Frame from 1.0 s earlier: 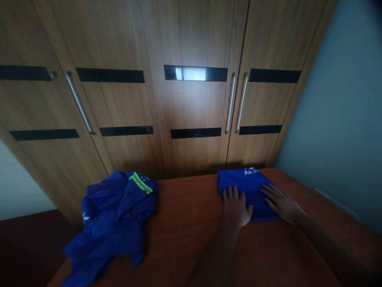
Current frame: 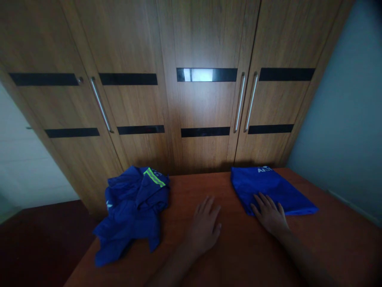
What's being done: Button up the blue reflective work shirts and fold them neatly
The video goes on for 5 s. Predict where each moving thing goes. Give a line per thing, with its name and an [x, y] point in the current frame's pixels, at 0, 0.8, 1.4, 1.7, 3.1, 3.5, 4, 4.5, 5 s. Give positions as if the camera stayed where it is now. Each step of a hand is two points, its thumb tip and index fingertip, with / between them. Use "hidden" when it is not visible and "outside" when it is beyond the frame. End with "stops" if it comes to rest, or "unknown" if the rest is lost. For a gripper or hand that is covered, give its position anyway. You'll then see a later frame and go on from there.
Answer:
blue work shirt with reflective stripes: [133, 211] [153, 209] [192, 223] [194, 227] [198, 232] [196, 234] [174, 240] [164, 245] [174, 247]
left hand: [218, 226]/[220, 207] [154, 211]/[150, 202] [188, 231]/[191, 224] [187, 229]/[190, 230] [188, 220]/[184, 198] [187, 212]/[194, 205] [143, 199]/[151, 192] [128, 216]/[132, 211] [148, 225]/[152, 218]
right hand: [254, 207]/[254, 197] [246, 208]/[245, 195] [212, 215]/[213, 205] [218, 213]/[217, 214] [149, 264]/[138, 260] unknown

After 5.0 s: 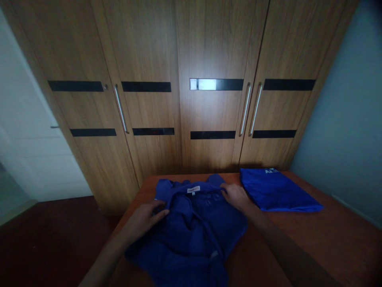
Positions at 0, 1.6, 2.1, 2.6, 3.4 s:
blue work shirt with reflective stripes: [188, 231] [219, 201] [204, 219] [206, 216] [209, 212]
left hand: [166, 211]/[168, 207] [170, 87]/[171, 85] [188, 176]/[186, 167] [158, 230]/[159, 224] [150, 223]/[151, 222]
right hand: [223, 191]/[222, 192] [269, 79]/[263, 78] [221, 165]/[220, 160] [259, 247]/[252, 234] [274, 194]/[271, 188]

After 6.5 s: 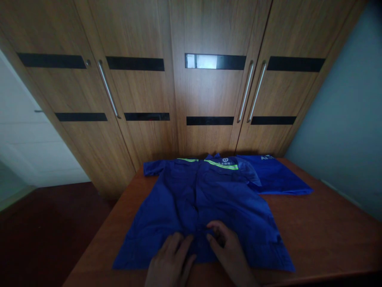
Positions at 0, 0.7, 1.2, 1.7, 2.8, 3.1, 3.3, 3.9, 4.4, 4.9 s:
left hand: [188, 254]/[194, 240] [187, 238]/[193, 232] [193, 245]/[194, 228] [192, 243]/[198, 245] [202, 246]/[202, 259] [198, 247]/[200, 257] [199, 248]/[201, 261] [200, 242]/[201, 260] [201, 246]/[201, 264] [201, 253]/[207, 264]
right hand: [210, 236]/[206, 230] [207, 245]/[199, 225] [207, 246]/[198, 237] [209, 244]/[201, 239] [210, 243]/[206, 239] [207, 255]/[202, 243] [209, 244]/[205, 251] [208, 241]/[206, 248] [207, 241]/[208, 249] [200, 219]/[201, 217]

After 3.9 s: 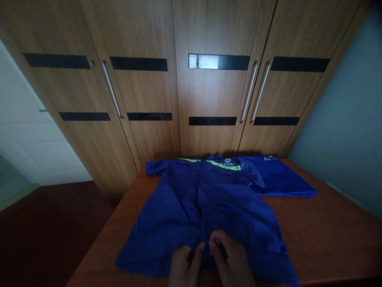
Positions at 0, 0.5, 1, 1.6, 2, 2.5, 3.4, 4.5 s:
left hand: [204, 243]/[203, 260] [204, 247]/[204, 264] [205, 253]/[210, 265] [198, 224]/[202, 221] [203, 214]/[204, 213] [200, 212]/[204, 210] [203, 211]/[206, 213] [205, 210]/[203, 215]
right hand: [211, 242]/[209, 249] [210, 242]/[211, 250] [203, 219]/[204, 217] [213, 219]/[210, 220] [214, 219]/[211, 222] [213, 217]/[212, 219] [211, 216]/[207, 212] [203, 225]/[202, 209]

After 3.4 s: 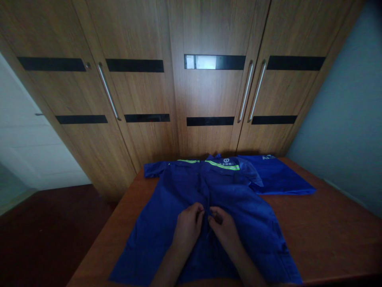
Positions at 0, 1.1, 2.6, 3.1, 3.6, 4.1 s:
left hand: [202, 213]/[205, 214] [203, 211]/[202, 216] [201, 215]/[202, 216] [194, 205]/[195, 207] [195, 194]/[197, 191] [200, 184]/[199, 182]
right hand: [210, 217]/[206, 214] [202, 227]/[201, 210] [211, 209]/[209, 214] [206, 190]/[204, 192] [207, 188]/[206, 189] [205, 186]/[206, 186]

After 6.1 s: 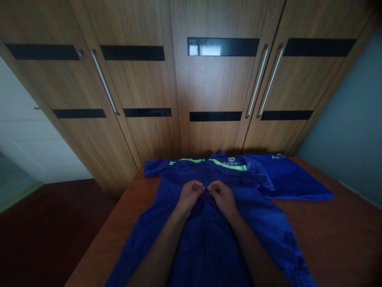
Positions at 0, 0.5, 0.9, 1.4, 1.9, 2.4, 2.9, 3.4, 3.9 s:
blue work shirt with reflective stripes: [207, 219] [207, 220] [206, 217] [209, 211] [209, 209] stops
left hand: [206, 188]/[204, 188] [206, 189]/[207, 187] [206, 191]/[209, 189] [204, 177]/[205, 176] [202, 173]/[203, 175] [208, 173]/[208, 173] [206, 175]/[209, 174] [208, 171]/[207, 174] [208, 172]/[205, 173]
right hand: [209, 187]/[210, 189] [209, 189]/[210, 194] [207, 178]/[208, 177] [213, 174]/[212, 173] [213, 174]/[210, 170] [210, 176]/[209, 172] [209, 179]/[209, 172] [203, 184]/[205, 171] [210, 176]/[208, 172]

